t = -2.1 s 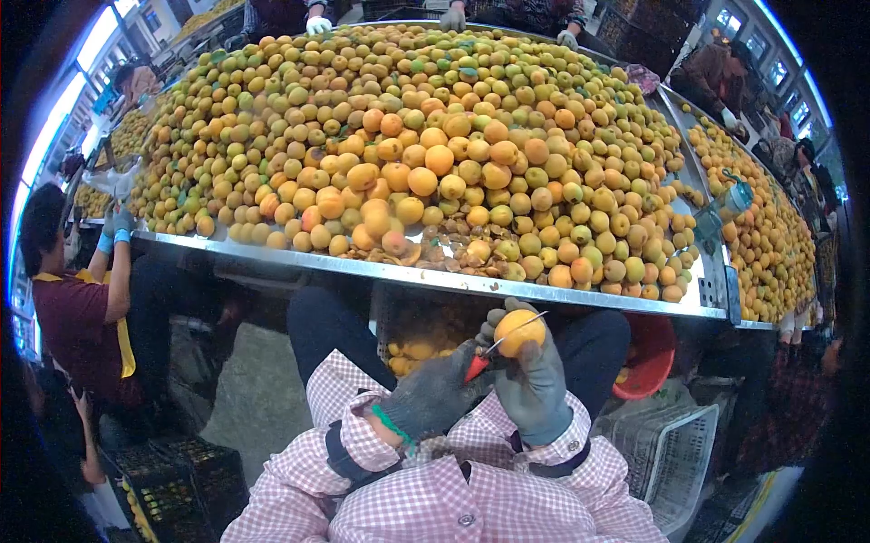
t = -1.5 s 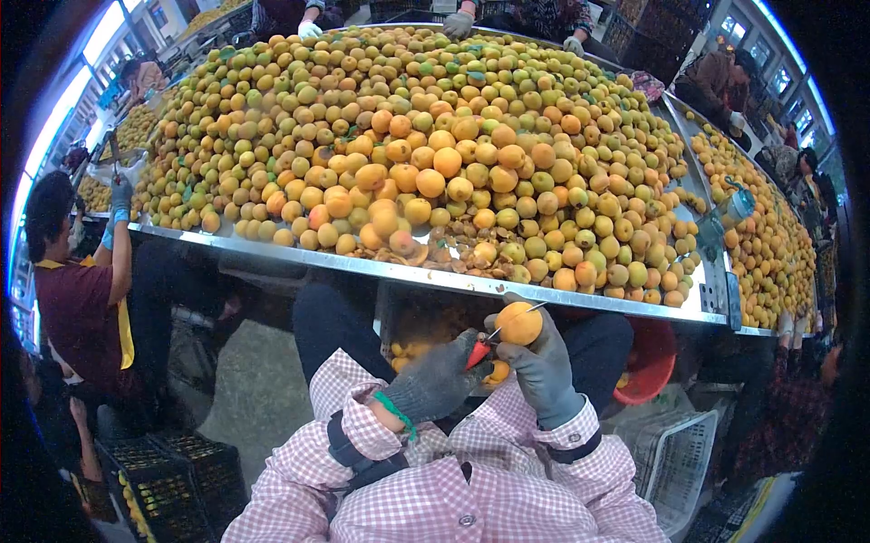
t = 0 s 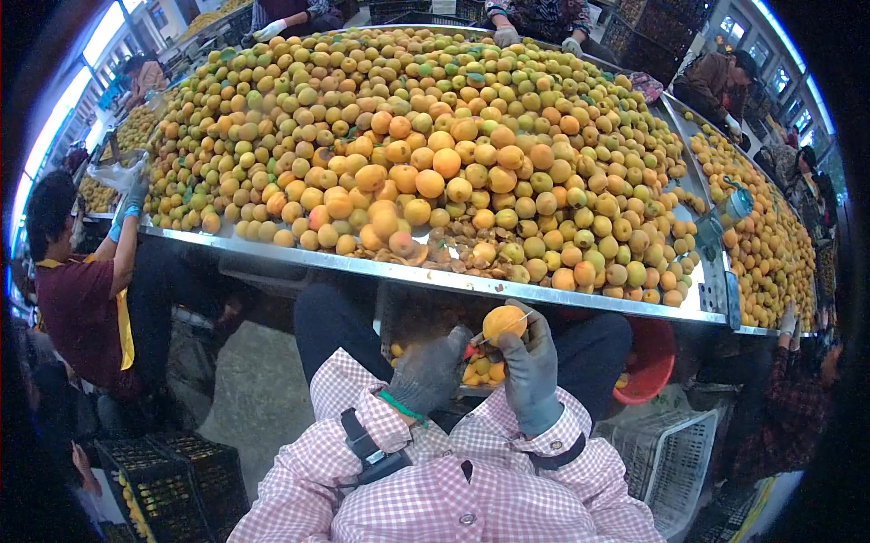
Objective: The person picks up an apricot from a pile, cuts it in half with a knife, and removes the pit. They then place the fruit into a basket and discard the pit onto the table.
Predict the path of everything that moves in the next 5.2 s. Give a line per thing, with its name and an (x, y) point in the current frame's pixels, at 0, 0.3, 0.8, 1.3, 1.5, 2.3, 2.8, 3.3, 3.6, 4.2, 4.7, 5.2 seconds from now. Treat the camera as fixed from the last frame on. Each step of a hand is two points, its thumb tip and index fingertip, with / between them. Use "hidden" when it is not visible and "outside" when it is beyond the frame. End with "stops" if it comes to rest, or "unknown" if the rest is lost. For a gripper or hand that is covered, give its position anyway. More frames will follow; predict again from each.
red-handled curved knife: (469, 348) (465, 344) (498, 380) (501, 415) (483, 376) (479, 367) (433, 303) (423, 311) (430, 324) (403, 304) (422, 324) (436, 313)
yellow-orange apricot: (504, 326) (512, 316) (493, 390) (494, 384) (501, 374) (499, 368) (459, 337) (485, 391) (475, 403) (480, 391) (481, 395) (472, 401)
left hand: (466, 358)/(459, 337) (461, 353)/(456, 339) (495, 409)/(509, 351) (485, 417)/(514, 377) (501, 400)/(508, 361) (510, 398)/(508, 349) (445, 316)/(471, 331) (466, 326)/(467, 304) (482, 351)/(487, 337) (423, 303)/(445, 305) (467, 326)/(469, 338) (463, 315)/(487, 325)
right hand: (503, 332)/(508, 310) (524, 315)/(510, 309) (487, 366)/(474, 355) (477, 376)/(461, 370) (503, 348)/(476, 357) (480, 362)/(486, 348) (521, 320)/(495, 317) (483, 367)/(460, 366) (472, 378)/(442, 384) (467, 401)/(465, 365) (464, 403)/(472, 374) (461, 401)/(453, 380)

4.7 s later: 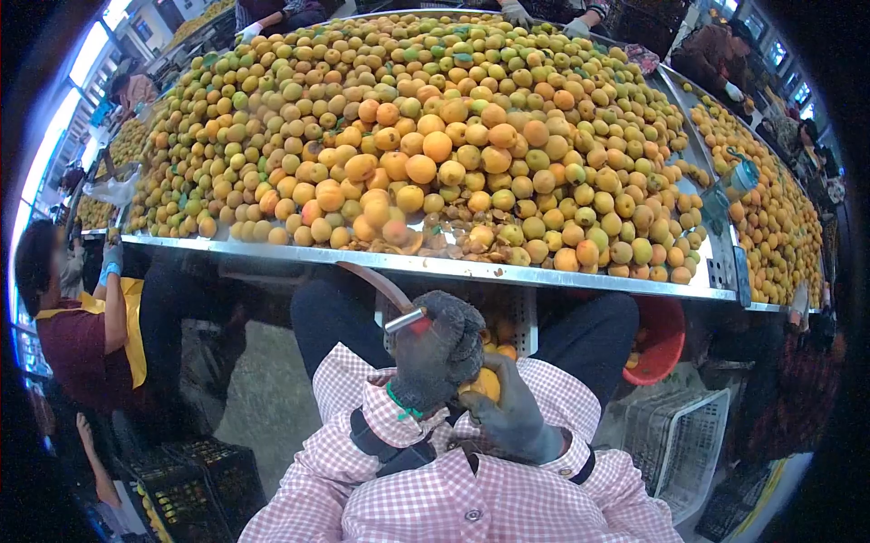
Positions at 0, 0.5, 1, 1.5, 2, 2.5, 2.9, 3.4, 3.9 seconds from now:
red-handled curved knife: (411, 318) (423, 306) (402, 283) (426, 320) (413, 309) (439, 342) (428, 320) (427, 313) (391, 272)
yellow-orange apricot: (481, 387) (470, 395) (474, 390) (478, 391) (468, 397) (479, 400) (469, 399) (475, 391) (481, 367)
left hand: (457, 318)/(462, 330) (450, 307)/(479, 316) (420, 282)/(444, 302) (474, 348)/(476, 344) (438, 308)/(460, 328) (479, 361)/(481, 355) (459, 334)/(477, 328) (465, 311)/(464, 321) (421, 265)/(433, 275)
right hand: (463, 396)/(471, 365) (456, 396)/(451, 372) (445, 411)/(467, 370) (451, 400)/(454, 371) (456, 395)/(447, 365) (449, 414)/(449, 382) (452, 420)/(447, 372) (449, 404)/(465, 362) (468, 368)/(469, 344)

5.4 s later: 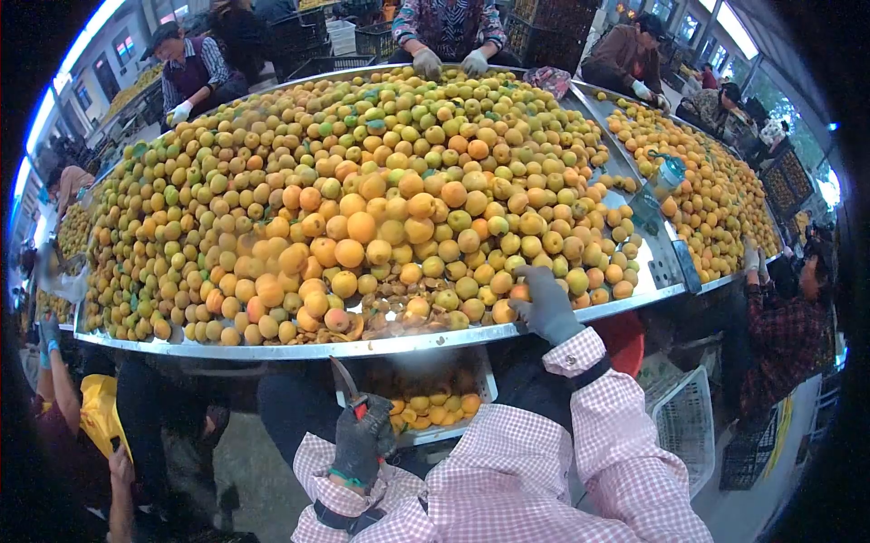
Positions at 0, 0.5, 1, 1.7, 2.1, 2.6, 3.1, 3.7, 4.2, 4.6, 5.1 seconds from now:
red-handled curved knife: (357, 403) (409, 416) (407, 425) (437, 445) (435, 449) (428, 442) (427, 438) (434, 442) (422, 426) (431, 437) (431, 417)
red-blushed orange apricot: (521, 293) (436, 415) (464, 425) (459, 451) (454, 452) (451, 449) (450, 447) (446, 453) (481, 415) (475, 434) (458, 425)
left hand: (385, 403)/(384, 408) (418, 416)/(404, 403) (430, 447)/(428, 434) (443, 466)/(440, 443) (445, 470)/(442, 450) (446, 466)/(442, 445) (445, 462)/(445, 441) (452, 458)/(446, 432) (443, 430)/(421, 382) (439, 442)/(430, 411) (437, 424)/(429, 404)
right hand: (514, 307)/(523, 276) (424, 410)/(418, 394) (454, 450)/(447, 409) (447, 475)/(442, 435) (443, 473)/(444, 434) (442, 462)/(442, 432) (437, 458)/(442, 425) (443, 457)/(442, 431) (481, 423)/(478, 374) (472, 450)/(468, 403) (459, 424)/(451, 379)

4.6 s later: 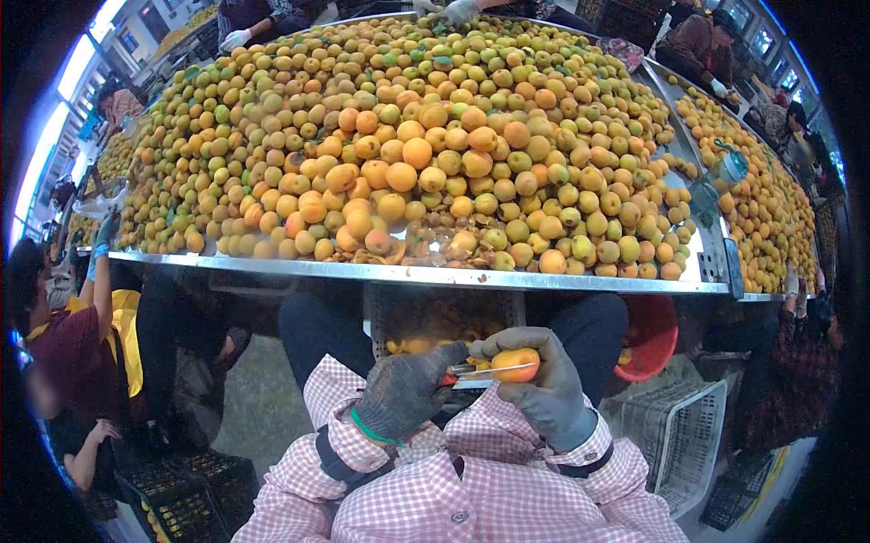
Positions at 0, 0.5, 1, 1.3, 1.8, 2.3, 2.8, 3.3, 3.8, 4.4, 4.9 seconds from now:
red-handled curved knife: (455, 376) (459, 355) (463, 349) (463, 342) (458, 330) (416, 340) (419, 339) (424, 334) (417, 321) (396, 327) (360, 303)
red-blushed orange apricot: (515, 365) (502, 345) (494, 325) (493, 323) (483, 315) (501, 325) (473, 361) (462, 358) (474, 366) (459, 389) (461, 380)
left hand: (462, 384)/(460, 348) (464, 363)/(460, 340) (471, 360)/(463, 333) (468, 355)/(462, 328) (451, 341)/(448, 323) (453, 355)/(443, 313) (463, 362)/(454, 328) (457, 346)/(459, 331) (453, 326)/(459, 316) (430, 344)/(447, 345) (381, 293)/(407, 292)
right hand: (498, 395)/(504, 342) (491, 363)/(490, 312) (477, 350)/(475, 300) (480, 342)/(489, 296) (494, 316)/(474, 307) (489, 339)/(498, 308) (470, 388)/(479, 341) (472, 370)/(466, 340) (480, 350)/(456, 354) (449, 377)/(436, 367) (453, 386)/(449, 364)

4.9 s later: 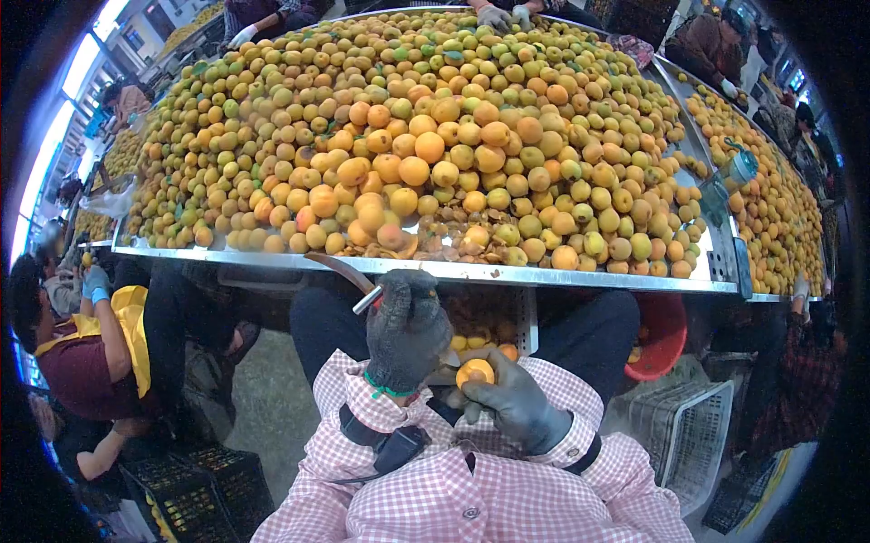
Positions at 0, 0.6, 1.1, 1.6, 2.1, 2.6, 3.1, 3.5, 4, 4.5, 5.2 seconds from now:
red-handled curved knife: (374, 297) (390, 327) (387, 280) (339, 266) (336, 284) (341, 288) (387, 302) (393, 310) (389, 323) (473, 345) (478, 352)
red-blushed orange apricot: (474, 376) (476, 387) (476, 349) (474, 315) (465, 345) (450, 341) hidden hidden hidden hidden hidden
large yellow apricot: hidden hidden hidden hidden hidden hidden (496, 130) (494, 140) (513, 219) (512, 345) (508, 368)
left hand: (396, 288)/(422, 286) (408, 313)/(434, 326) (413, 267)/(435, 282) (351, 251)/(372, 258) (348, 275)/(369, 281) (357, 280)/(375, 288) (413, 301)/(419, 311) (420, 309)/(427, 319) (422, 323)/(425, 332) (484, 365)/(475, 336) (467, 366)/(463, 349)
right hand: (466, 382)/(462, 359) (468, 392)/(462, 369) (474, 338)/(468, 327) (465, 283)/(457, 301) (450, 321)/(448, 332) (444, 336)/(444, 331) (487, 168)/(484, 151) (494, 177)/(495, 167) (511, 219)/(510, 202) (503, 323)/(486, 319) (484, 376)/(490, 348)

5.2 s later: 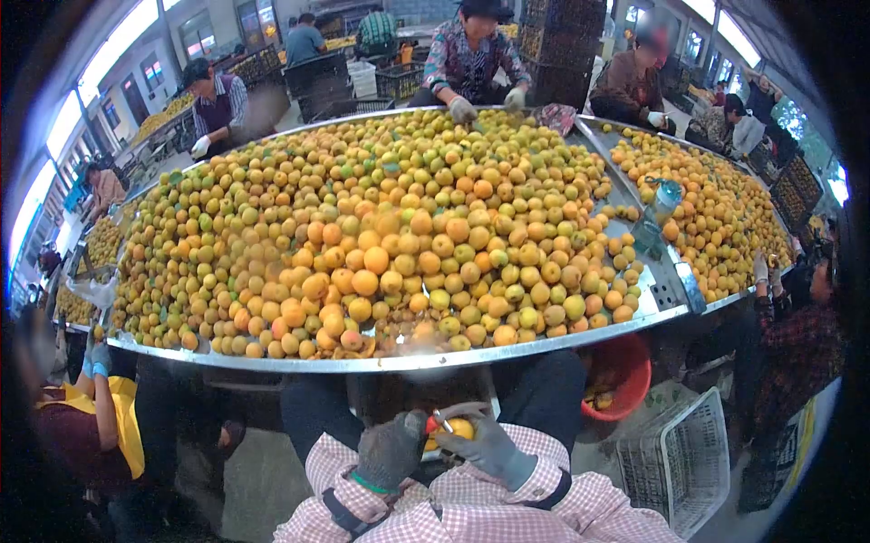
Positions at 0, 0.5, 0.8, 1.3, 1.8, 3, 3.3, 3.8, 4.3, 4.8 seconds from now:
red-handled curved knife: (432, 424) (435, 433) (426, 433) (432, 440) (430, 440) (425, 433) (432, 446) (434, 437) (419, 420) (427, 420)
large yellow apricot: (458, 432) (466, 427) (464, 428) (459, 430) (452, 434) (486, 405) (479, 415) (469, 416) (462, 405) (454, 401)
left hand: (425, 435)/(419, 422) (451, 463)/(442, 443) (447, 456)/(438, 432) (433, 457)/(426, 433) (439, 458)/(430, 437) (437, 440)/(422, 412) (440, 455)/(436, 434) (447, 448)/(435, 421) (457, 416)/(446, 384) (440, 430)/(426, 401)
right hand: (438, 440)/(440, 419) (444, 435)/(440, 422) (447, 457)/(447, 415) (437, 459)/(447, 413) (430, 458)/(439, 421) (480, 427)/(479, 379) (471, 444)/(472, 395) (452, 444)/(458, 393) (441, 427)/(444, 381) (439, 428)/(447, 379)

